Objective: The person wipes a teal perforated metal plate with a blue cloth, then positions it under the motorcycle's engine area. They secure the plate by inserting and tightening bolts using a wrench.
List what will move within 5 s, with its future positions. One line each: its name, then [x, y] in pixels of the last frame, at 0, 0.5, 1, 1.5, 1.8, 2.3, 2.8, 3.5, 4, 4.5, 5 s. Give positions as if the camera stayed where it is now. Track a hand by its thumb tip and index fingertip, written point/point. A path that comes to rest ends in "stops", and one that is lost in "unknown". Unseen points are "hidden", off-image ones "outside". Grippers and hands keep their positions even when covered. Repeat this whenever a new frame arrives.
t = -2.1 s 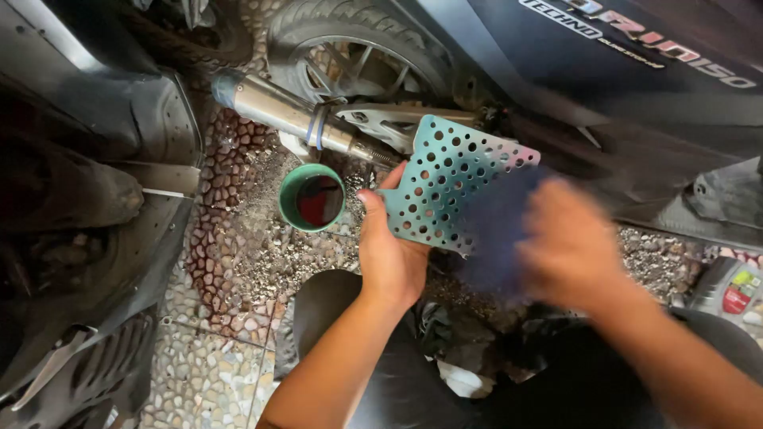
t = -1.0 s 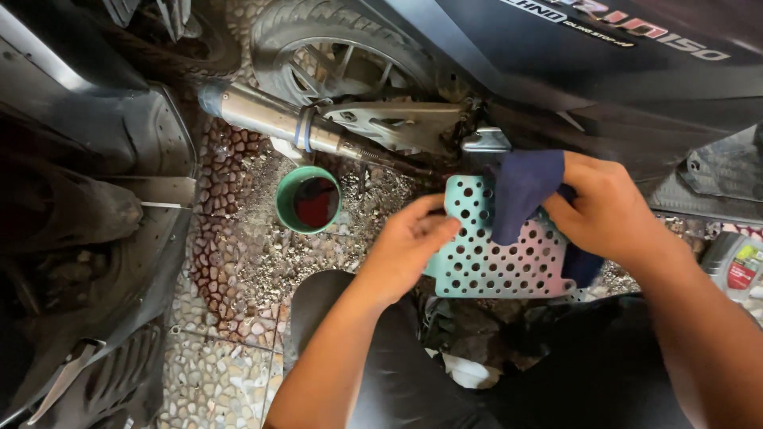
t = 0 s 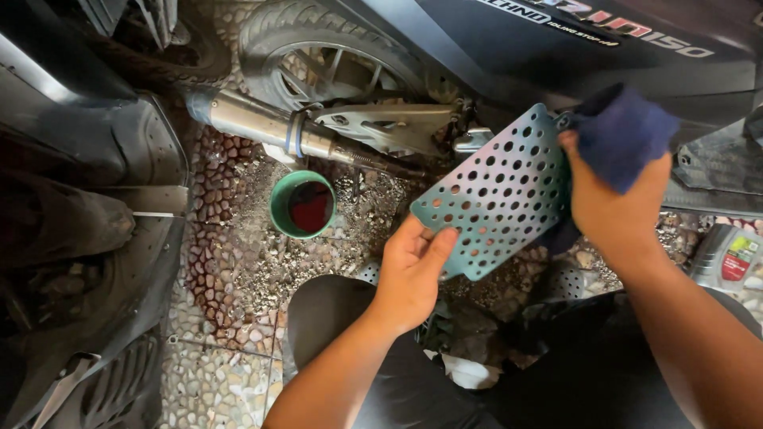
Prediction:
teal perforated metal plate: [498, 191] [443, 161] [451, 170] [433, 161] [442, 177] [494, 242] [482, 260] [520, 225] [476, 211] [478, 236] [493, 265]
dark blue cloth: [618, 141] [470, 229] [593, 144] [491, 217] [517, 180] [560, 186] [506, 225] [543, 217] [594, 166] [522, 202] [510, 216]
left hand: [453, 233]/[457, 205] [398, 214]/[385, 185] [396, 220]/[390, 189] [385, 209]/[381, 180] [404, 216]/[398, 188] [462, 255]/[473, 233] [459, 261]/[470, 240] [508, 272]/[508, 244] [418, 214]/[426, 220] [441, 226]/[437, 240] [459, 242]/[451, 249]
right hand: [568, 142]/[580, 142] [486, 260]/[481, 243] [595, 169]/[595, 151] [499, 243]/[491, 221] [520, 216]/[508, 192] [544, 178]/[538, 169] [501, 242]/[499, 214] [549, 157]/[539, 162] [610, 168]/[626, 137] [504, 205]/[501, 193] [484, 234]/[500, 216]

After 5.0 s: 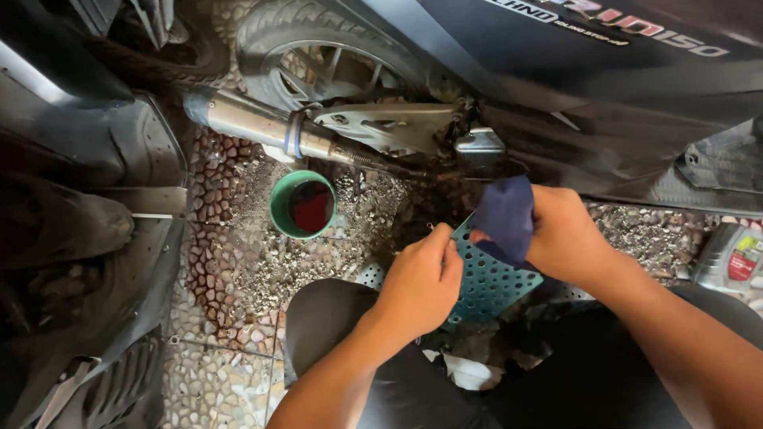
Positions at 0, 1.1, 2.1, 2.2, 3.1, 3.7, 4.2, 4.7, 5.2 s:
teal perforated metal plate: [489, 269] [488, 267] [442, 209] [434, 209] [467, 215] [415, 193] [410, 184] [443, 179] [483, 252]
dark blue cloth: [505, 219] [548, 223] [537, 224] [521, 231] [480, 243] [495, 267] [442, 269] [466, 244] [623, 157]
left hand: [454, 246]/[446, 253] [449, 237]/[449, 249] [379, 217]/[414, 193] [354, 209]/[438, 179] [401, 229]/[458, 192] [318, 209]/[390, 167] [306, 214]/[377, 162] [417, 218]/[427, 204] [453, 253]/[449, 250]
right hand: [479, 238]/[495, 219] [518, 184]/[538, 189] [519, 250]/[510, 206] [504, 285]/[486, 256] [463, 282]/[451, 237] [508, 303]/[490, 256] [450, 320]/[424, 284] [464, 267]/[458, 205] [568, 216]/[567, 183]

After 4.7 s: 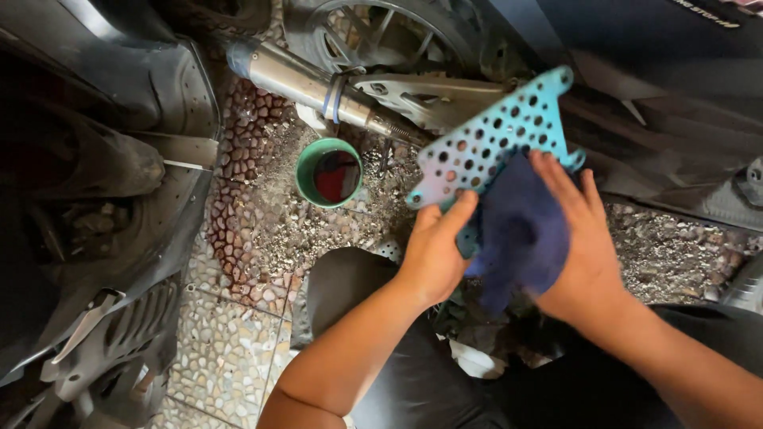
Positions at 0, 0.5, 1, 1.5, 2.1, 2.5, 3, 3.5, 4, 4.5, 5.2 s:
teal perforated metal plate: [498, 157] [534, 240] [537, 284] [538, 281] [557, 287] [538, 281] [534, 269] [523, 249] [534, 270] [526, 258] [510, 240]
dark blue cloth: [520, 229] [706, 158] [550, 214] [554, 214] [603, 178] [560, 209] [585, 223] [612, 223] [581, 235] [578, 233] [626, 224]
left hand: [465, 195]/[475, 182] [502, 236]/[494, 233] [519, 270]/[476, 270] [520, 269]/[482, 274] [522, 269]/[529, 264] [515, 270]/[490, 273] [510, 254]/[507, 261] [486, 245]/[484, 252] [504, 265]/[498, 276] [501, 255]/[505, 262] [473, 235]/[479, 237]
right hand: [511, 253]/[519, 186] [627, 214]/[634, 180] [542, 233]/[532, 205] [557, 228]/[539, 209] [634, 182]/[623, 169] [543, 223]/[543, 219] [571, 246]/[558, 205] [605, 245]/[585, 200] [577, 258]/[549, 208] [601, 273]/[549, 201] [647, 253]/[620, 195]

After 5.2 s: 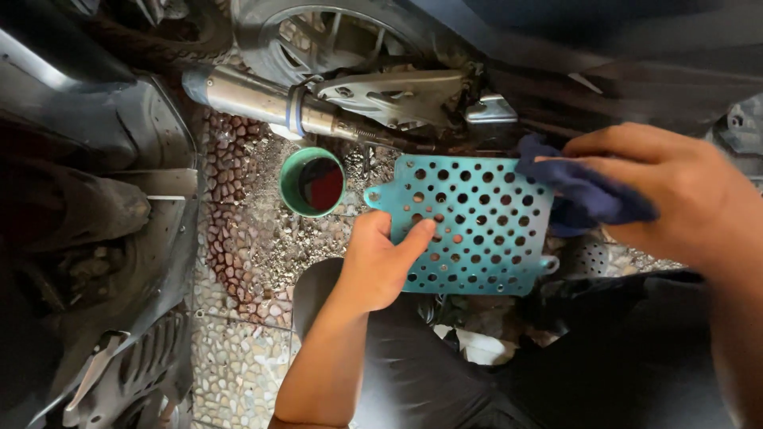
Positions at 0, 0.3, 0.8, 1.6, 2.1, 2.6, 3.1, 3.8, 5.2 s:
teal perforated metal plate: [467, 224] [476, 240] [450, 197] [450, 194] [458, 186] [427, 166] [423, 156] [452, 144] [484, 117]
dark blue cloth: [577, 191] [519, 211] [573, 162] [568, 128] [601, 112] [530, 181] [577, 150] [556, 185] [570, 158]
left hand: [429, 225]/[437, 226] [454, 238]/[461, 241] [413, 209]/[420, 205] [415, 200]/[424, 208] [413, 206]/[419, 197] [390, 198]/[394, 193] [378, 200]/[379, 190] [404, 214]/[407, 186] [371, 184]/[383, 176]
right hand: [604, 216]/[564, 162] [557, 241]/[487, 180] [586, 177]/[564, 132] [587, 138]/[569, 104] [636, 66]/[596, 75] [512, 190]/[504, 183] [631, 97]/[556, 98] [540, 180]/[533, 170] [578, 124]/[567, 112]

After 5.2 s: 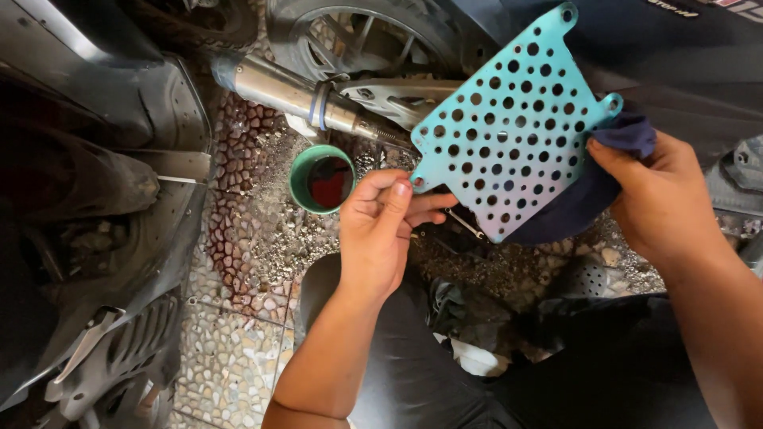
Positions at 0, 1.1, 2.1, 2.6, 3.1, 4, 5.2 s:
teal perforated metal plate: [513, 131] [454, 113] [438, 108] [508, 140] [512, 146] [481, 137] [478, 150]
dark blue cloth: [590, 179] [561, 184] [530, 211] [522, 227] [522, 251] [517, 243] [602, 184]
left hand: [399, 184]/[411, 178] [398, 182]/[401, 167] [392, 179]/[399, 169] [449, 207]/[451, 202] [435, 203]/[440, 193] [415, 188]/[416, 174] [385, 179]/[398, 157]
right hand: [601, 147]/[590, 135] [606, 158]/[571, 169] [544, 237]/[538, 209] [503, 230]/[499, 210] [531, 249]/[505, 235] [523, 247]/[515, 248] [678, 139]/[615, 137]

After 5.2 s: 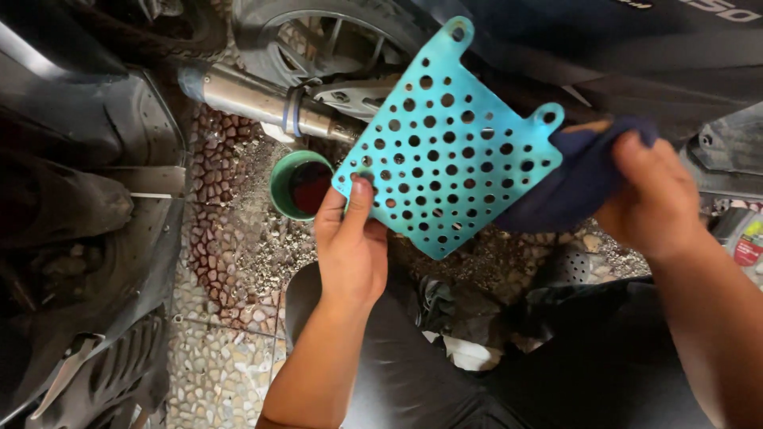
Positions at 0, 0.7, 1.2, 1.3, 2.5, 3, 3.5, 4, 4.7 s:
teal perforated metal plate: [448, 150] [445, 149] [456, 172] [470, 185] [468, 247] [485, 286] [488, 287] [480, 284] [505, 310]
dark blue cloth: [572, 176] [539, 199] [598, 146] [611, 136] [570, 158] [497, 231] [509, 227] [536, 231] [499, 232]
left hand: [358, 184]/[370, 162] [362, 188]/[369, 167] [379, 190]/[385, 180] [396, 195]/[404, 186] [419, 217]/[426, 218] [467, 251]/[470, 249] [467, 246]/[473, 252] [445, 240]/[451, 250] [486, 258]/[487, 266]
right hand: [640, 130]/[581, 131] [533, 194]/[521, 174] [631, 119]/[623, 122] [657, 110]/[639, 95] [615, 116]/[581, 132] [521, 219]/[494, 223] [497, 233]/[494, 228] [535, 240]/[525, 229] [490, 237]/[488, 231]

